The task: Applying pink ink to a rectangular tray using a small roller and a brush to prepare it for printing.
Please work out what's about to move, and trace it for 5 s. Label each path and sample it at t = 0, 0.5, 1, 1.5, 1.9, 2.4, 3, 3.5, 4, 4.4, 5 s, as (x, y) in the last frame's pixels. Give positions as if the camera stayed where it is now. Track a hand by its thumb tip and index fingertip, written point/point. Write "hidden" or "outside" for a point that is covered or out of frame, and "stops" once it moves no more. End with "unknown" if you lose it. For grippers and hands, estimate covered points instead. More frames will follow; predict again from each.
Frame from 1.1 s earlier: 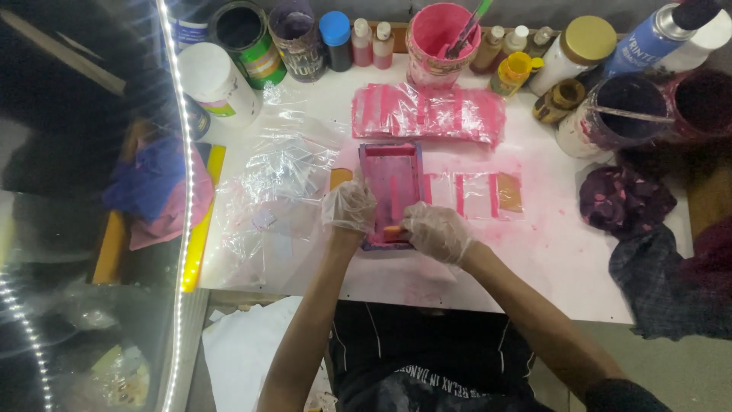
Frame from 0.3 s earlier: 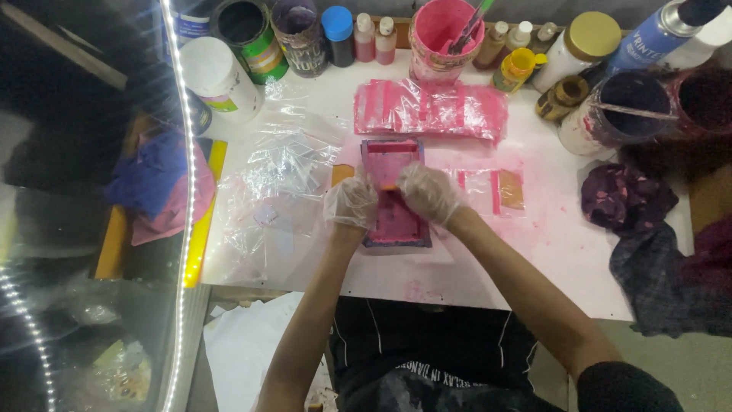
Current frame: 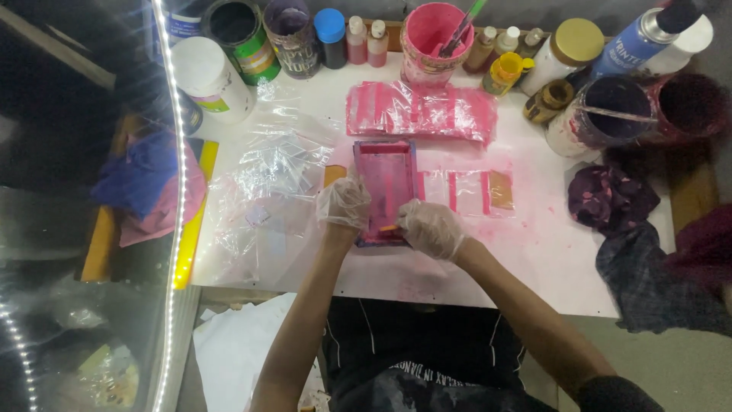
small orange squeegee: (390, 230) (389, 201) (382, 169) (391, 204) (394, 154) (386, 222) (382, 181) (381, 166) (386, 217) (390, 188) (388, 204)
right hand: (397, 223)/(407, 225) (392, 206)/(396, 203) (391, 169)/(400, 175) (389, 212)/(394, 211) (392, 161)/(400, 169) (399, 223)/(403, 225) (386, 186)/(394, 186) (384, 162)/(397, 169) (390, 215)/(404, 217) (392, 193)/(396, 189) (399, 208)/(404, 215)

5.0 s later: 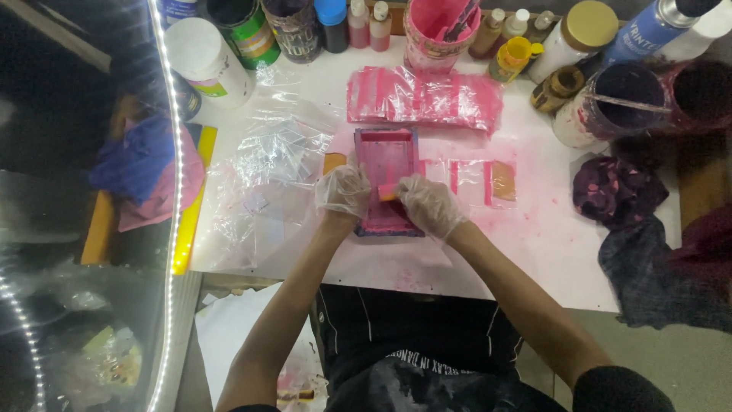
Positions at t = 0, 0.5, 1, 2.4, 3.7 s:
small orange squeegee: (389, 192) (395, 184) (387, 178) (386, 134) (390, 136)
left hand: (364, 172)/(356, 168) (370, 168)/(363, 178) (364, 181)/(355, 183) (363, 168)/(353, 156) (366, 167)/(350, 163)
right hand: (400, 196)/(405, 204) (392, 191)/(400, 186) (393, 181)/(399, 185) (390, 132)/(394, 121) (447, 152)/(447, 127)

